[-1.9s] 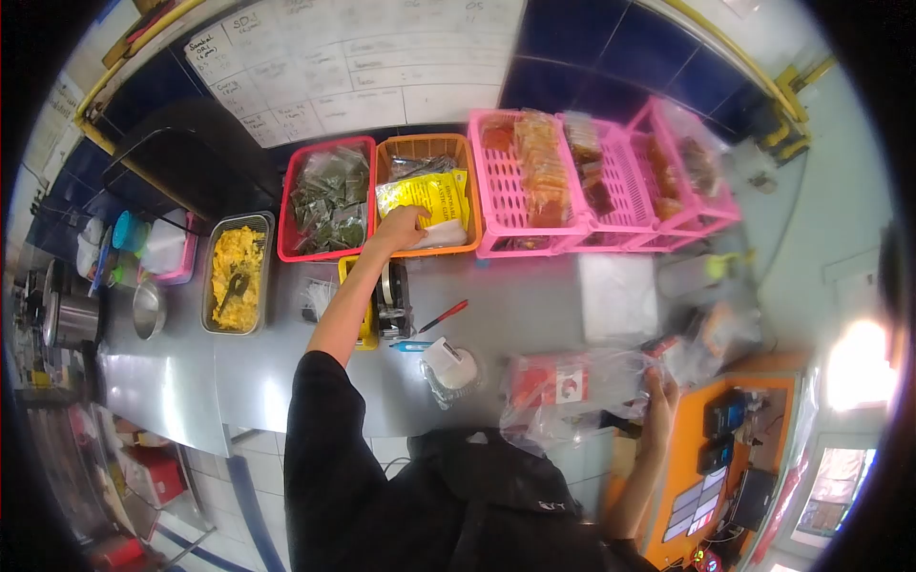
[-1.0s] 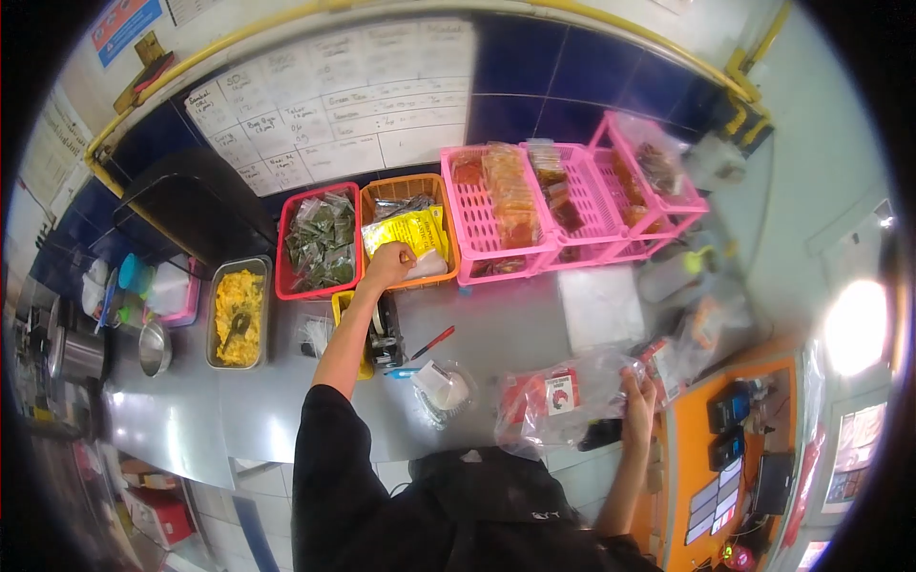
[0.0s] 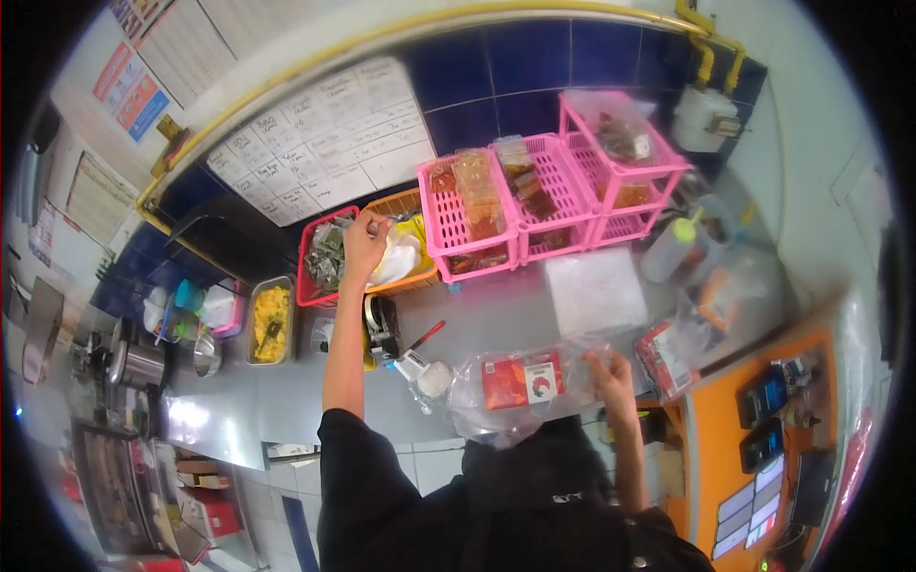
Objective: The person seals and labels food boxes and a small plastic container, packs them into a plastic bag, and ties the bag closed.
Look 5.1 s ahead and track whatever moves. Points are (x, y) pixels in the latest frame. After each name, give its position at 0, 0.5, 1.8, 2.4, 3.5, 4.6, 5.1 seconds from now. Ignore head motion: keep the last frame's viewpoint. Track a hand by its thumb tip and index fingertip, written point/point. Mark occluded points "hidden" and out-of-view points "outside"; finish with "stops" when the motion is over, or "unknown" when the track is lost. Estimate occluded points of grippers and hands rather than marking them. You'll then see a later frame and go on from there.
clear plastic bag with red food box: (521, 386) (555, 364) (524, 380) stops
thin clear plastic glove: (396, 255) (581, 382) hidden hidden hidden hidden hidden
left hand: (386, 223)/(381, 223) (577, 394)/(578, 386) (421, 360)/(416, 355) (427, 379)/(428, 366) (425, 390)/(420, 370) (427, 393)/(414, 384) (446, 383)/(428, 375)
right hand: (590, 353)/(584, 359) (611, 349)/(604, 350) (604, 355)/(606, 352) (603, 361)/(604, 358) (606, 355)/(603, 357) stops

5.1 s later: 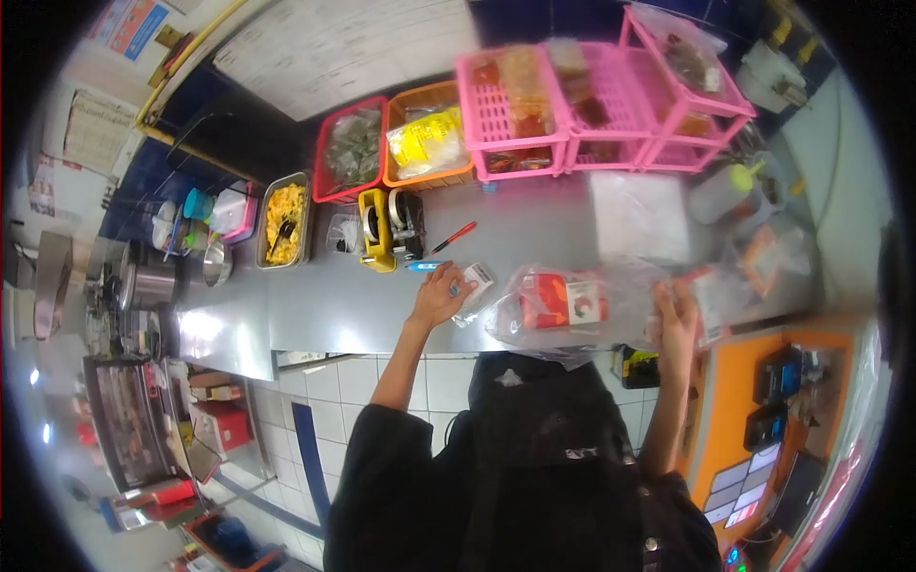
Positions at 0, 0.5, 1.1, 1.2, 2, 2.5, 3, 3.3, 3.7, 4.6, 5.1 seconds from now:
clear plastic bag with red food box: (570, 305) (570, 306) (588, 311) (591, 310) (597, 304) (609, 305) (606, 285) (591, 284) (576, 293) (568, 296) (590, 302)
small labeled plastic container: (474, 286) (493, 291) (460, 296) (489, 309) (577, 297) (610, 303) (605, 280) hidden hidden hidden hidden
left hand: (474, 292)/(455, 281) (494, 289)/(465, 281) (440, 303)/(431, 272) (477, 309)/(468, 251) (575, 295)/(552, 273) (513, 350)/(496, 322) (559, 311)/(569, 248) (572, 317)/(581, 256) (563, 299)/(573, 284) (588, 325)/(580, 298) (608, 316)/(605, 298)
right hand: (662, 285)/(657, 286) (657, 288)/(660, 278) (666, 295)/(655, 291) (665, 294)/(655, 293) (694, 301)/(692, 295) (685, 298)/(691, 276) (573, 323)/(577, 304) (591, 319)/(590, 295) (588, 321)/(589, 270) (575, 298)/(584, 275) (584, 324)/(583, 303)

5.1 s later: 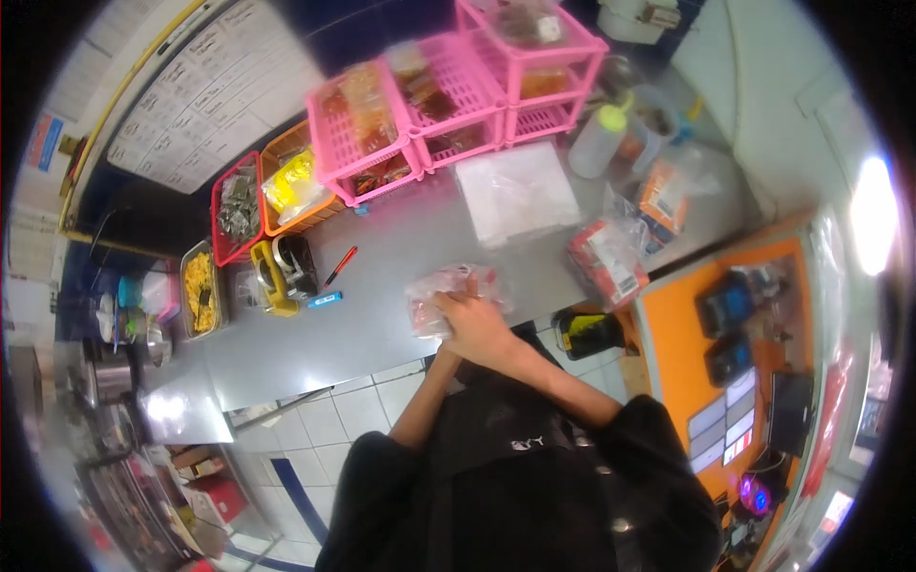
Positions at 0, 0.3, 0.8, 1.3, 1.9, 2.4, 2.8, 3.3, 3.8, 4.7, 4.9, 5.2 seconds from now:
clear plastic bag with red food box: (457, 296) (474, 316) (476, 328) (428, 283) (413, 281) (412, 273) (416, 274) (406, 273) (404, 273) (412, 275) (415, 278) (418, 285)
small labeled plastic container: hidden hidden (495, 311) (451, 292) (410, 275) (412, 263) (414, 264) (402, 265) (401, 269) (402, 276) (402, 279) hidden
thin white cable tie: hidden hidden hidden hidden hidden hidden hidden (224, 277) (222, 272) (377, 271) (386, 273) (390, 276)
left hand: (487, 303)/(478, 286) (474, 305)/(477, 300) (471, 308)/(469, 307) (441, 289)/(431, 263) (271, 307)/(270, 298) (254, 290)/(254, 292) (255, 287)/(257, 287) (228, 280)/(229, 280) (227, 274)/(225, 270) (378, 277)/(381, 270) (388, 277)/(390, 273) (395, 282)/(395, 275)
right hand: (451, 320)/(442, 300) (528, 267)/(510, 246) (438, 289)/(441, 291) (440, 321)/(448, 307) (435, 279)/(433, 276) (431, 271)/(433, 269) (431, 270)/(442, 254) (414, 263)/(430, 246) (415, 260)/(424, 252) (413, 274)/(422, 261) (413, 276)/(422, 266) (409, 290)/(425, 279)

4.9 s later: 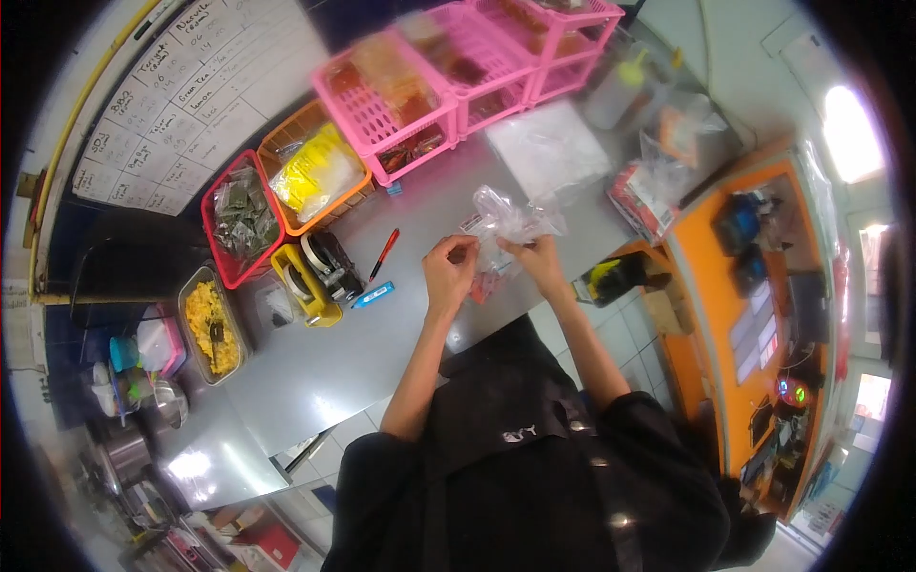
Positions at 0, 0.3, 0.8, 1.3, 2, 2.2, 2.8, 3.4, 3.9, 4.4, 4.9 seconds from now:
clear plastic bag with red food box: (501, 240) (505, 247) (496, 249) (503, 255) (498, 241) (485, 233) (475, 233) (477, 233) stops
left hand: (475, 244)/(474, 240) (487, 247)/(482, 240) (483, 257)/(479, 253) (486, 272)/(481, 262) (478, 256)/(472, 259) (477, 258)/(474, 256) (476, 258)/(476, 259) (478, 261)/(476, 260) (480, 263)/(478, 262) (479, 260)/(478, 260) (483, 255)/(479, 256)
right hand: (500, 238)/(504, 227) (498, 254)/(509, 240) (494, 262)/(498, 249) (500, 271)/(504, 241) (492, 260)/(496, 255) (484, 255)/(488, 250) (485, 252)/(488, 247) stops

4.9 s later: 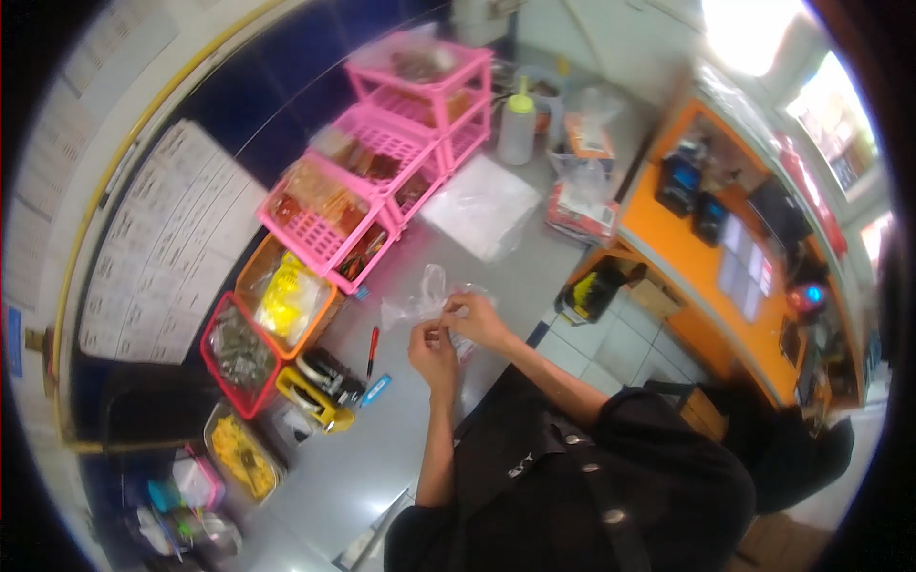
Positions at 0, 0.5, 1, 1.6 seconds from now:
clear plastic bag with red food box: (441, 305) (447, 301) (462, 305) (536, 160)
left hand: (447, 324)/(444, 326) (450, 326)/(441, 325) (460, 324)/(447, 320) (533, 149)/(503, 147)
right hand: (447, 316)/(447, 313) (450, 319)/(450, 318) (534, 245)/(533, 246) (602, 127)/(604, 117)

